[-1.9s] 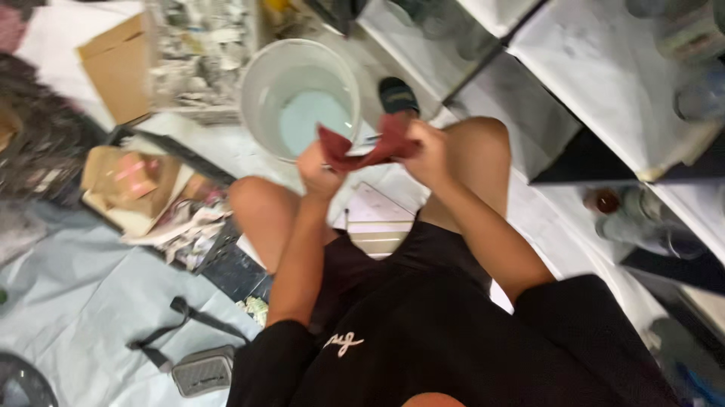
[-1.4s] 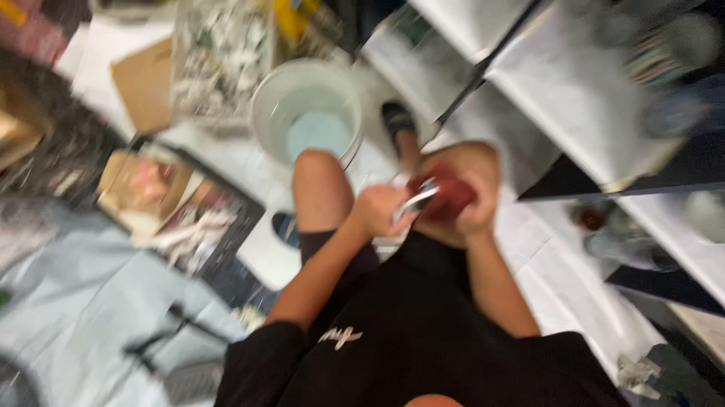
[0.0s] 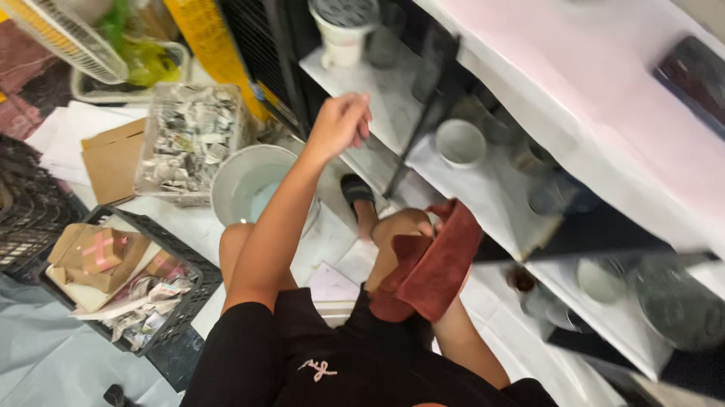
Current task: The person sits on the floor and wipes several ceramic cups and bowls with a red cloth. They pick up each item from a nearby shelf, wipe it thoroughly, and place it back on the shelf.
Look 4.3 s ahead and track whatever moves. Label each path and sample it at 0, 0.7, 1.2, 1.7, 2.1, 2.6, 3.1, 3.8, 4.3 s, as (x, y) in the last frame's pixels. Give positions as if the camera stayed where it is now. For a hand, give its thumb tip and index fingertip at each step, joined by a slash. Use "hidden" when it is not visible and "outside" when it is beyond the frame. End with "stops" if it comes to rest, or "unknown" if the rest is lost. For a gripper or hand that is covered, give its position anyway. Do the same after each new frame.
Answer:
dark red cloth: (435, 265) (372, 218) (331, 207) (317, 209) (303, 203) (242, 219) (240, 222) (239, 198) (266, 203)
small blue-and-white ceramic dish: hidden (362, 23) (264, 111) (246, 152) (235, 185) (239, 205) (240, 207) (245, 205) (249, 209)
left hand: (367, 94)/(368, 119) (333, 21)/(345, 38) (252, 124)/(258, 135) (240, 171)/(231, 172) (217, 197)/(227, 205) (246, 226)/(250, 219) (245, 225)/(250, 219) (237, 217)/(247, 224) (244, 225)/(254, 229)
right hand: (427, 236)/(434, 219) (354, 205)/(361, 182) (308, 194)/(315, 182) (311, 190)/(301, 181) (327, 174)/(322, 177) (260, 235)/(231, 218) (241, 250)/(220, 220) (249, 235)/(232, 216) (273, 205)/(274, 190)

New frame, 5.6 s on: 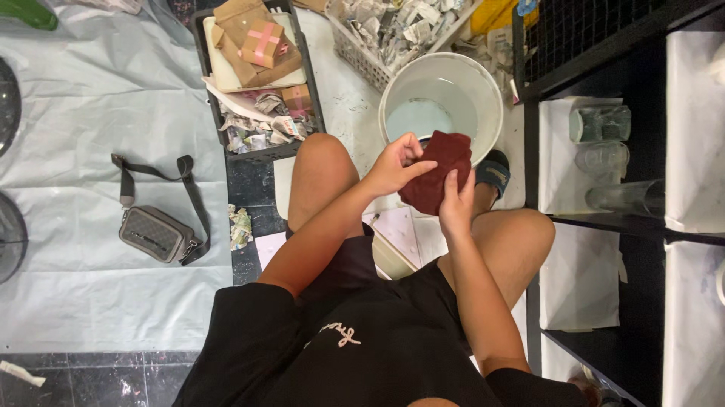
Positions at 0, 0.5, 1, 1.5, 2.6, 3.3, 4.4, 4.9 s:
dark red cloth: (437, 172) (426, 166) (431, 170) (387, 113) (420, 150) (418, 163) (403, 150) (411, 148)
left hand: (432, 163)/(420, 154) (408, 149)/(401, 131) (421, 169)/(421, 152) (373, 128)/(370, 115) (396, 158)/(395, 142) (400, 157)/(398, 149) (389, 148)/(386, 132) (398, 149)/(398, 138)
right hand: (454, 170)/(457, 156) (457, 168)/(456, 158) (442, 178)/(453, 166) (451, 173)/(464, 158) (429, 161)/(441, 144) (432, 171)/(441, 150) (425, 156)/(425, 152) (427, 162)/(434, 139)

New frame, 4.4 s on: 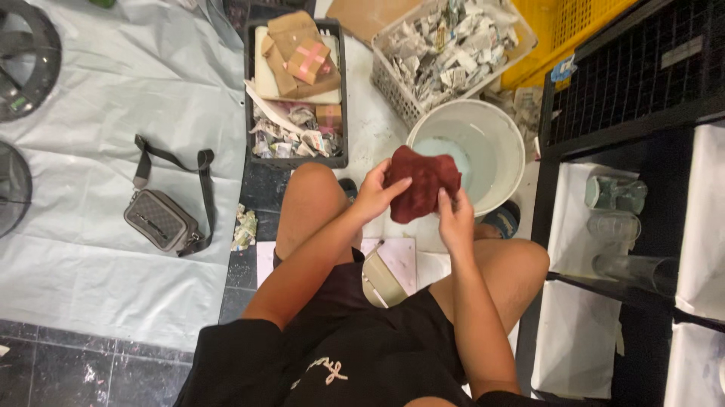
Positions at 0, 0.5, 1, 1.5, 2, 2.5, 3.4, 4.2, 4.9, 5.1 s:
dark red cloth: (421, 183) (431, 184) (420, 192) (432, 200) (423, 186) (425, 194) (409, 183) (409, 192) (431, 197) (433, 196)
left hand: (409, 180)/(408, 163) (419, 184)/(420, 173) (410, 175)/(410, 168) (422, 190)/(419, 182) (410, 180)/(413, 166) (410, 179)/(401, 175) (401, 174)/(401, 165) (411, 186)/(403, 181) (419, 190)/(413, 182) (415, 181)/(414, 179)
right hand: (443, 193)/(443, 188) (445, 201)/(455, 179) (428, 208)/(430, 197) (446, 198)/(450, 193) (434, 201)/(445, 183) (461, 194)/(467, 195) (418, 203)/(418, 195) (425, 194)/(427, 182) (457, 188)/(453, 182) (466, 186)/(462, 187)

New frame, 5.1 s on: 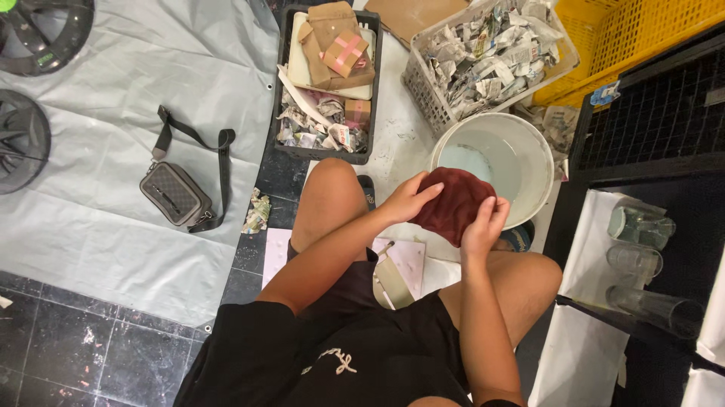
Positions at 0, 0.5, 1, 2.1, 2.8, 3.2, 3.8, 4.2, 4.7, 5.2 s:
dark red cloth: (455, 203) (461, 193) (449, 194) (449, 200) (457, 204) (464, 213) (475, 213) (485, 210) (464, 197) (472, 202)
left hand: (440, 186)/(438, 184) (434, 179)/(433, 168) (440, 183)/(437, 173) (448, 197)/(446, 186) (450, 204)/(455, 187) (463, 196)/(469, 190) (465, 218)/(482, 193) (452, 207)/(469, 188) (430, 188)/(441, 186) (432, 203)/(437, 182)
right hand: (491, 198)/(486, 198) (504, 202)/(514, 202) (462, 199)/(468, 188) (455, 206)/(460, 201) (461, 218)/(469, 205) (473, 222)/(473, 216) (485, 228)/(500, 213) (480, 242)/(501, 218) (478, 224)/(479, 202) (490, 208)/(493, 195)

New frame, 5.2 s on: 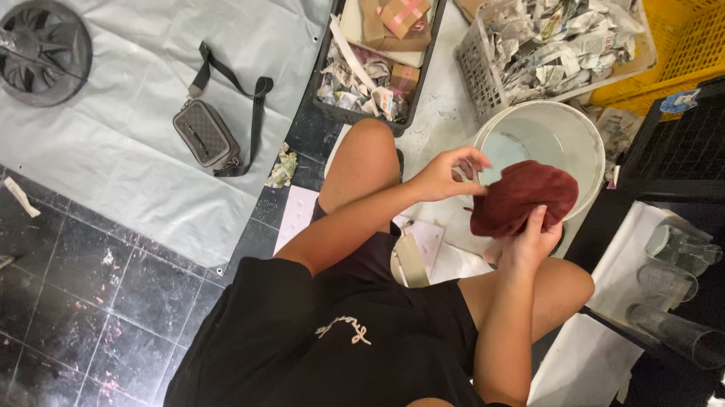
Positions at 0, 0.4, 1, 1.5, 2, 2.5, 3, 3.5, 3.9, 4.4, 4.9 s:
dark red cloth: (523, 198) (513, 184) (492, 196) (494, 169) (486, 196) (516, 196) (511, 222) (521, 200) (496, 204) (508, 188) (503, 212)
left hand: (481, 192)/(490, 170) (485, 181)/(491, 169) (485, 178)/(483, 173) (477, 175)/(478, 148) (483, 173)/(481, 163) (489, 215)/(503, 190) (518, 206)/(528, 194) (506, 200)/(528, 175) (496, 182)/(505, 178) (495, 196)/(500, 186) (504, 195)/(512, 193)
right hand: (543, 207)/(547, 194) (523, 199)/(538, 184) (509, 194)/(507, 189) (500, 192)/(556, 177) (508, 195)/(503, 197) (508, 223)/(520, 212) (533, 232)/(527, 222) (519, 220)/(524, 214) (511, 211)/(513, 203) (495, 212)/(508, 207) (520, 224)/(527, 209)

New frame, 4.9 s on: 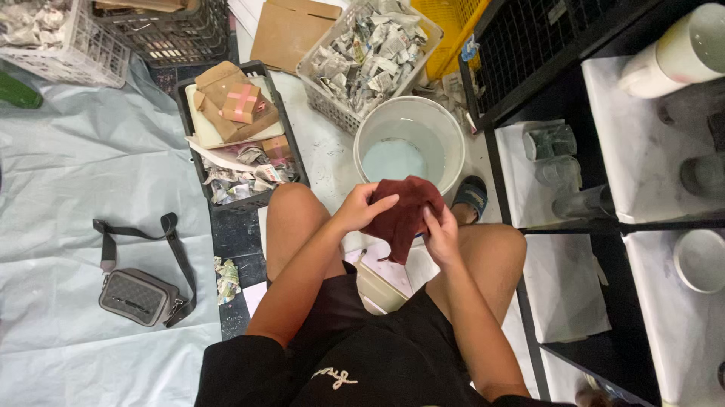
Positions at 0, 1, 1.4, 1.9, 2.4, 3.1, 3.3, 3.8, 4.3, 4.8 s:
dark red cloth: (404, 211) (400, 197) (398, 215) (393, 194) (391, 184) (393, 182) (380, 177) (379, 176) (396, 189) (410, 181)
left hand: (393, 200)/(399, 194) (386, 200)/(389, 195) (393, 203)/(393, 196) (378, 185)/(380, 173) (378, 190)/(374, 170) (348, 175)/(364, 166) (346, 169)/(360, 164) (371, 182)/(366, 167) (377, 186)/(378, 177) (382, 190)/(379, 184)
right hand: (424, 212)/(423, 197) (403, 212)/(408, 201) (413, 210)/(415, 199) (407, 210)/(408, 194) (407, 211)/(410, 199) (439, 195)/(437, 181) (449, 190)/(463, 172) (416, 196)/(422, 174) (418, 193)/(413, 187) (431, 192)/(430, 181)

